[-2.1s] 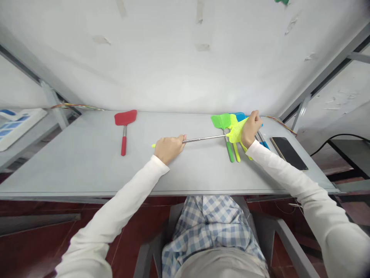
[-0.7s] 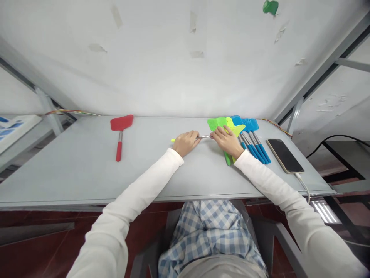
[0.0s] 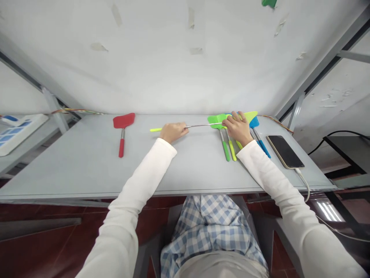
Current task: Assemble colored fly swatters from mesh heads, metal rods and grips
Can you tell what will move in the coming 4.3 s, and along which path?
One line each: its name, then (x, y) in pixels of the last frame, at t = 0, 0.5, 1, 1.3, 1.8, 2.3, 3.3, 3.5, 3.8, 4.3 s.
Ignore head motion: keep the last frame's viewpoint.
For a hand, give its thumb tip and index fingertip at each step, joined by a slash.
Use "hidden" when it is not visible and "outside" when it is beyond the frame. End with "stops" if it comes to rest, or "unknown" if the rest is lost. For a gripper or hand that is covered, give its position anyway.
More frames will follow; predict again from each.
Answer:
yellow fly swatter: (205, 125) (213, 133) (212, 138) (216, 134) (208, 124) (209, 124) (199, 124) (199, 124) (206, 125) (204, 132)
left hand: (185, 128)/(184, 131) (196, 134)/(194, 135) (198, 140)/(195, 143) (201, 137)/(199, 140) (165, 124)/(162, 127) (158, 121)/(158, 126) (146, 116)/(145, 122) (144, 115)/(144, 122) (165, 117)/(162, 123) (189, 127)/(184, 133)
right hand: (222, 124)/(222, 125) (208, 134)/(211, 135) (208, 139)/(215, 138) (214, 128)/(221, 136) (240, 117)/(244, 126) (236, 120)/(239, 127) (239, 123)/(246, 126) (238, 123)/(247, 128) (227, 125)/(235, 128) (208, 131)/(213, 133)

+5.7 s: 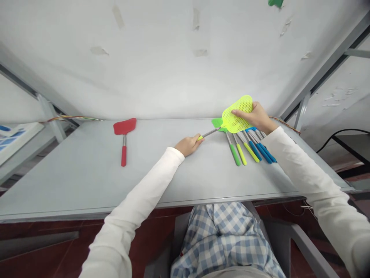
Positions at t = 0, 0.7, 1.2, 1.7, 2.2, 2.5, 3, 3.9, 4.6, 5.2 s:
yellow fly swatter: (223, 127) (207, 110) (211, 135) (221, 134) (222, 134) stops
red fly swatter: (124, 140) (124, 140) (124, 140) (143, 136) (160, 134) (183, 131) (209, 135) (205, 137) (202, 128) (217, 135)
left hand: (202, 140)/(199, 142) (208, 136)/(209, 140) (163, 129)/(159, 127) unknown
right hand: (232, 111)/(233, 111) (227, 112)/(228, 120) (209, 133)/(212, 133) (219, 134)/(220, 133) (221, 136)/(220, 133) (221, 133)/(218, 129) (215, 136)/(208, 134) (211, 139)/(206, 138) (230, 126)/(226, 125) (213, 138)/(214, 136)

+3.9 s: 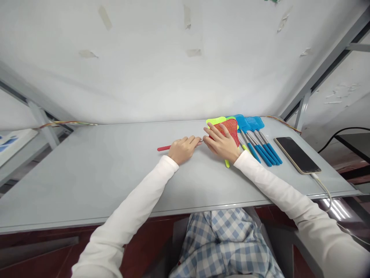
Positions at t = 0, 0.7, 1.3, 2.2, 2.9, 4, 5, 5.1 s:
red fly swatter: (201, 141) (198, 131) (214, 139) (217, 140) (210, 130) (207, 132) (212, 138) (212, 142)
left hand: (200, 143)/(198, 142) (180, 136)/(177, 138) (193, 142)/(192, 141) (197, 143)/(192, 146) (160, 135)/(156, 140) (158, 132)/(155, 139) (178, 139)/(177, 142) (180, 140)/(180, 143)
right hand: (208, 143)/(203, 141) (227, 129)/(224, 128) (210, 141)/(211, 139) (218, 140)/(217, 140) (236, 128)/(238, 129) (235, 127)/(240, 131) (226, 134)/(232, 139) (222, 136)/(228, 140)

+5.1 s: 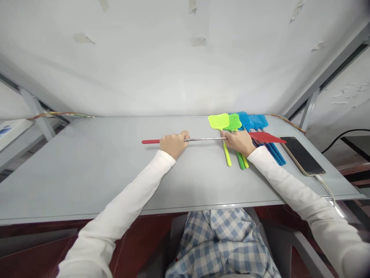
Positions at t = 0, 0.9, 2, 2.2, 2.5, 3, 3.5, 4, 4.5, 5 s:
red fly swatter: (214, 139) (204, 133) (198, 127) (202, 131) (211, 133) (211, 136) (211, 143) (204, 138) (206, 138) (207, 125)
left hand: (181, 137)/(180, 140) (171, 128)/(171, 135) (166, 126)/(161, 134) (164, 125)/(161, 135) (173, 132)/(169, 137) (184, 136)/(180, 138) (205, 144)/(198, 146) (202, 141)/(198, 139) (204, 141)/(200, 140) (182, 130)/(179, 133)
right hand: (224, 133)/(230, 138) (220, 137)/(215, 132) (235, 127)/(235, 127) (237, 128)/(239, 131) (239, 127)/(243, 133) (229, 129)/(231, 137) (213, 137)/(216, 143) (213, 144)/(204, 133) (217, 138)/(210, 137) (237, 123)/(233, 122)

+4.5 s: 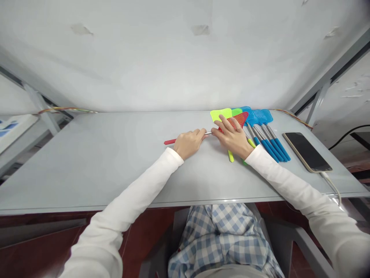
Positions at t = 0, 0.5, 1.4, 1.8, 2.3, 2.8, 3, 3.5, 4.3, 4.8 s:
red fly swatter: (209, 133) (210, 120) (223, 132) (213, 123) (210, 123) (236, 124) (231, 125) (226, 123) (207, 124) (203, 125)
left hand: (206, 136)/(202, 135) (184, 125)/(181, 128) (204, 138)/(199, 138) (176, 128)/(176, 128) (165, 127)/(164, 129) (187, 126)/(183, 131) (183, 127)/(179, 130) (167, 125)/(164, 129) (157, 122)/(151, 130) (146, 120)/(145, 128)
right hand: (220, 134)/(213, 132) (241, 118)/(237, 117) (213, 130)/(223, 136) (235, 114)/(243, 125) (239, 114)/(245, 124) (222, 121)/(230, 130) (222, 121)/(229, 130) (228, 117)/(235, 127) (239, 122)/(244, 122) (233, 127)/(239, 126)

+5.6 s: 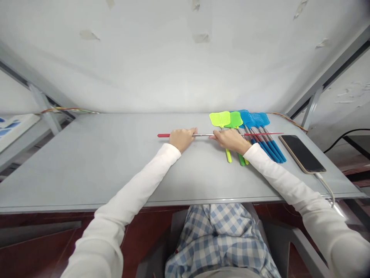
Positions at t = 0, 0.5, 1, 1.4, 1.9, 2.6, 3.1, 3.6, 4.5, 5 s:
yellow fly swatter: (224, 134) (224, 134) (224, 134) (224, 134) (224, 134) (224, 134) (224, 134) (224, 134) (207, 134) (179, 136)
red fly swatter: (220, 135) (200, 125) (202, 133) (206, 136) (215, 128) (212, 133) (217, 134) (217, 134) (203, 134) (168, 137)
green fly swatter: (236, 137) (236, 137) (236, 137) (236, 137) (236, 137) (236, 137) (236, 137) (236, 137) (213, 139) (187, 141)
yellow fly swatter: (239, 138) (239, 138) (239, 138) (239, 138) (239, 138) (239, 138) (239, 138) (239, 138) (215, 137) (189, 140)
yellow fly swatter: (245, 138) (245, 138) (245, 138) (245, 138) (245, 138) (245, 138) (245, 138) (245, 138) (218, 137) (193, 139)
bunch of blue fly swatters: (261, 134) (261, 134) (261, 134) (261, 134) (261, 134) (261, 134) (261, 134) (260, 132) (230, 137) (208, 137)
left hand: (196, 131)/(192, 135) (177, 121)/(173, 128) (194, 129)/(188, 134) (202, 133)/(196, 137) (213, 137)/(213, 135) (218, 133)/(214, 134) (214, 131)/(212, 132) (207, 134)/(205, 130) (210, 145)/(214, 139) (202, 133)/(200, 127)
right hand: (210, 138)/(217, 137) (233, 124)/(229, 122) (224, 132)/(221, 134) (218, 133)/(218, 136) (224, 124)/(215, 119) (234, 128)/(228, 121) (235, 127)/(232, 125) (245, 125)/(248, 121) (225, 130)/(226, 137) (218, 131)/(214, 129)

